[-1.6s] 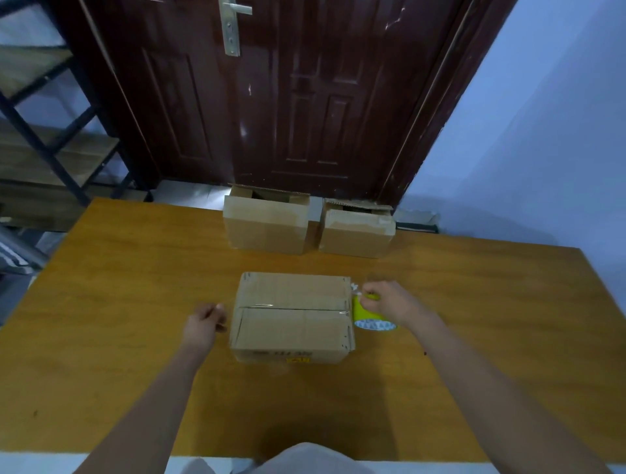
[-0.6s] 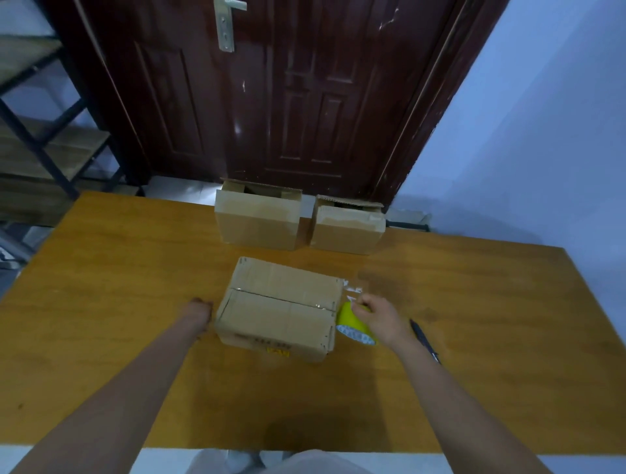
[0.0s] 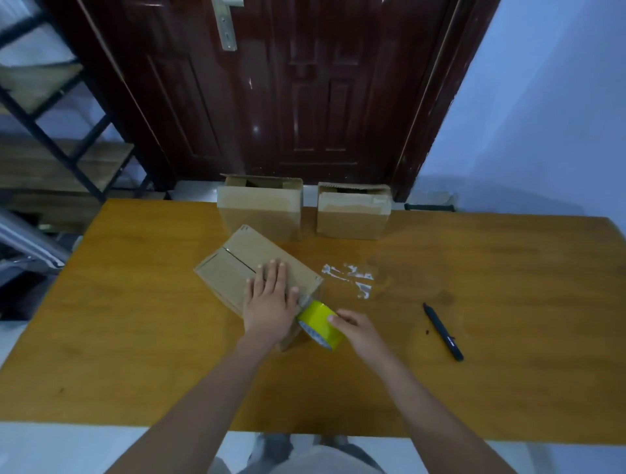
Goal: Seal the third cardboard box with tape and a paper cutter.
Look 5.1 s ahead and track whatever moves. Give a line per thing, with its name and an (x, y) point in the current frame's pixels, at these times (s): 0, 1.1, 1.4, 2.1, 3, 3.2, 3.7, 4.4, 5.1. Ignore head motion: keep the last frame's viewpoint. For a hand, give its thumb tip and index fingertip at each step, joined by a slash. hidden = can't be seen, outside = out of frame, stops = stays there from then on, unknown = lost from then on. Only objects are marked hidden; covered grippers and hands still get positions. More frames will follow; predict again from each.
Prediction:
yellow-green tape roll: (321, 324) (348, 362) (354, 368) (361, 367) (362, 367) (363, 366) (363, 366) (350, 368) (349, 366)
black paper cutter: (443, 331) (443, 331) (443, 331) (436, 321) (349, 333) (354, 323) (390, 328) (392, 337) (392, 337)
left hand: (294, 285)/(280, 260) (296, 286)/(285, 260) (289, 291)/(286, 277) (349, 358)/(300, 299) (352, 344)/(300, 293) (352, 343)/(299, 292) (352, 342)/(300, 293) (332, 334)/(301, 296) (301, 316)/(287, 300)
right hand: (327, 316)/(328, 332) (338, 341)/(359, 364) (342, 340)/(359, 358) (423, 323)/(442, 317) (351, 331)/(347, 329) (358, 322)/(357, 319) (390, 331)/(399, 324) (329, 336)/(332, 340) (336, 343)/(345, 353)

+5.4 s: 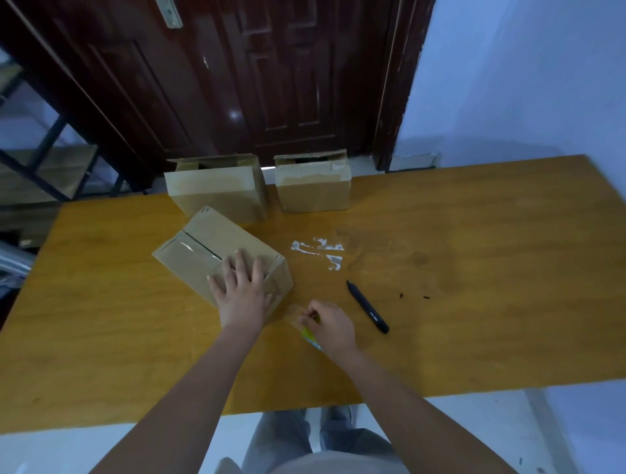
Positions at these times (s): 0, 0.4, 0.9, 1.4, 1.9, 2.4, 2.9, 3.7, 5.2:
closed cardboard box with yellow label: (223, 261) (218, 287) (223, 302) stops
yellow-green tape roll: (312, 336) (329, 332) (330, 279) (297, 270) (282, 266) (262, 225) (251, 227) (250, 315) (271, 351)
left hand: (270, 292)/(253, 255) (280, 294)/(258, 255) (283, 237)/(264, 256) (284, 212)/(279, 226) (272, 192)/(273, 208) (283, 218)/(278, 228) (284, 188)/(266, 201) (291, 214)/(281, 223) (285, 231)/(281, 234)
right hand: (298, 315)/(309, 322) (311, 292)/(317, 304) (318, 233)/(324, 247) (283, 220)/(283, 229) (278, 214)/(292, 214) (214, 209)/(219, 221) (212, 197)/(225, 221) (243, 291)/(270, 317) (274, 318)/(274, 344)

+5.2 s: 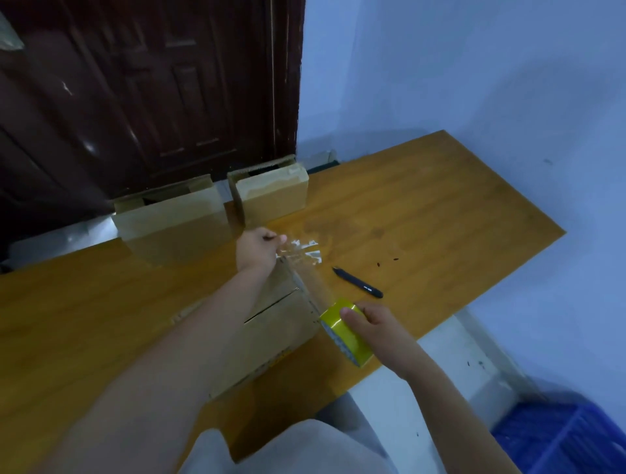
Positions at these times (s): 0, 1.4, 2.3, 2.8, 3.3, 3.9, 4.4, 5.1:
closed cardboard box with yellow label: (249, 327) (249, 327) (249, 327) (249, 327) (249, 327) (194, 295) (196, 294) (198, 291)
yellow-green tape roll: (347, 332) (349, 351) (336, 350) (326, 340) (318, 334) (280, 311) (283, 310) (285, 330)
right hand: (337, 304)/(345, 326) (346, 333)/(352, 353) (332, 335)/(343, 350) (320, 326)/(334, 339) (312, 317)/(324, 333) (277, 295)/(283, 313) (289, 306)/(303, 320) (291, 303)/(292, 323)

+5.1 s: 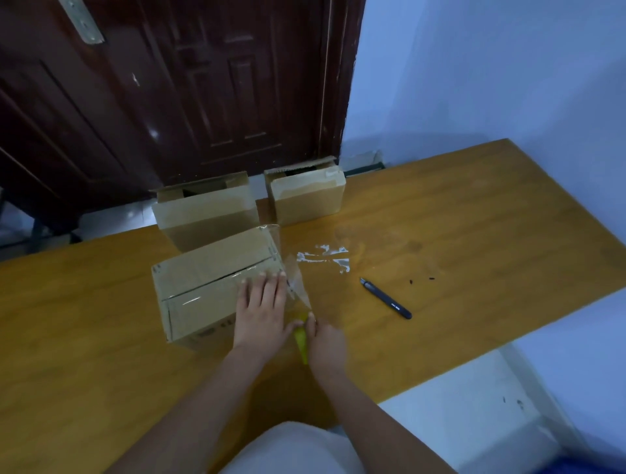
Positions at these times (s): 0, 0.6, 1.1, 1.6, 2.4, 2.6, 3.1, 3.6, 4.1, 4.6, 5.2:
closed cardboard box with yellow label: (221, 287) (224, 282) (221, 280) (214, 285) (210, 287) (212, 285) (213, 285) (219, 281) (220, 281) (216, 284) (205, 292)
yellow-green tape roll: (301, 339) (304, 334) (298, 330) (292, 337) (289, 339) (290, 337) (292, 336) (302, 335) (300, 336) (299, 342) (309, 352)
black paper cutter: (385, 298) (385, 298) (378, 303) (322, 320) (318, 311) (318, 310) (370, 306) (379, 315) stops
left hand: (297, 329)/(275, 278) (296, 347)/(274, 277) (300, 348)/(280, 277) (307, 321)/(280, 263) (306, 322)/(280, 263) (306, 322)/(281, 261) (306, 321)/(279, 262) (304, 343)/(281, 271) (295, 294)/(285, 278) (286, 297)/(279, 281) (282, 298)/(274, 273)
right hand: (311, 312)/(310, 332) (314, 304)/(311, 331) (384, 315)/(385, 307) (327, 324)/(332, 337) (321, 313)/(329, 327) (322, 314)/(331, 328) (373, 308)/(373, 312) (301, 312)/(313, 297) (298, 316)/(301, 312) (300, 320)/(305, 322) (312, 319)/(315, 320)

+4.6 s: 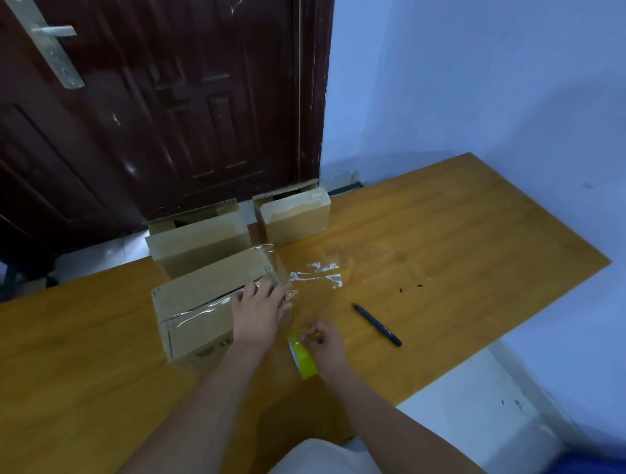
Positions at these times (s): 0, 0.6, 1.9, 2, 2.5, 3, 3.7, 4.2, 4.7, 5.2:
closed cardboard box with yellow label: (218, 307) (213, 314) (196, 325) (196, 326) (196, 326) (193, 328) stops
yellow-green tape roll: (303, 356) (316, 363) (321, 351) stops
left hand: (284, 315)/(277, 300) (281, 317)/(271, 293) (241, 290)/(241, 293) (241, 291)/(241, 294) (239, 291)/(239, 293) (240, 293)/(239, 294) (208, 286)/(185, 263) (210, 291)/(189, 272) stops
right hand: (299, 338)/(305, 339) (312, 336)/(315, 336) (300, 317)/(298, 317) (296, 316)/(295, 315) (307, 312)/(306, 296) (255, 299)/(250, 297) (253, 273)/(239, 243) (247, 274)/(245, 275) (258, 288)/(249, 285) (267, 341)/(258, 315)

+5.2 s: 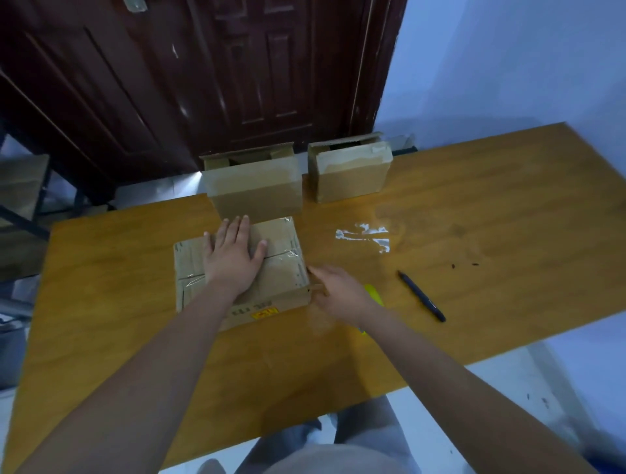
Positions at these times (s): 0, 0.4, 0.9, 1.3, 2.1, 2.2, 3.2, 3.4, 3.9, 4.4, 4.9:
closed cardboard box with yellow label: (243, 271) (242, 269) (242, 270) (241, 271) (241, 272) (241, 272) (240, 273) (241, 273) (240, 274) (242, 275) (234, 280)
left hand: (263, 237)/(243, 212) (262, 238)/(243, 213) (262, 239)/(245, 213) (262, 239)/(244, 213) (263, 239)/(244, 213) (263, 239)/(244, 213) (262, 239)/(243, 212) (262, 239)/(243, 212) (262, 238)/(243, 213) (262, 238)/(243, 212) (197, 270)/(173, 256)
right hand: (312, 291)/(305, 265) (311, 283)/(318, 278) (332, 315)/(330, 299) (322, 289)/(323, 281) (324, 294)/(328, 277) (310, 277)/(318, 263) (301, 286)/(316, 284) (300, 288)/(315, 284) (310, 291)/(315, 279) (302, 288)/(313, 272) (289, 227)/(292, 222)

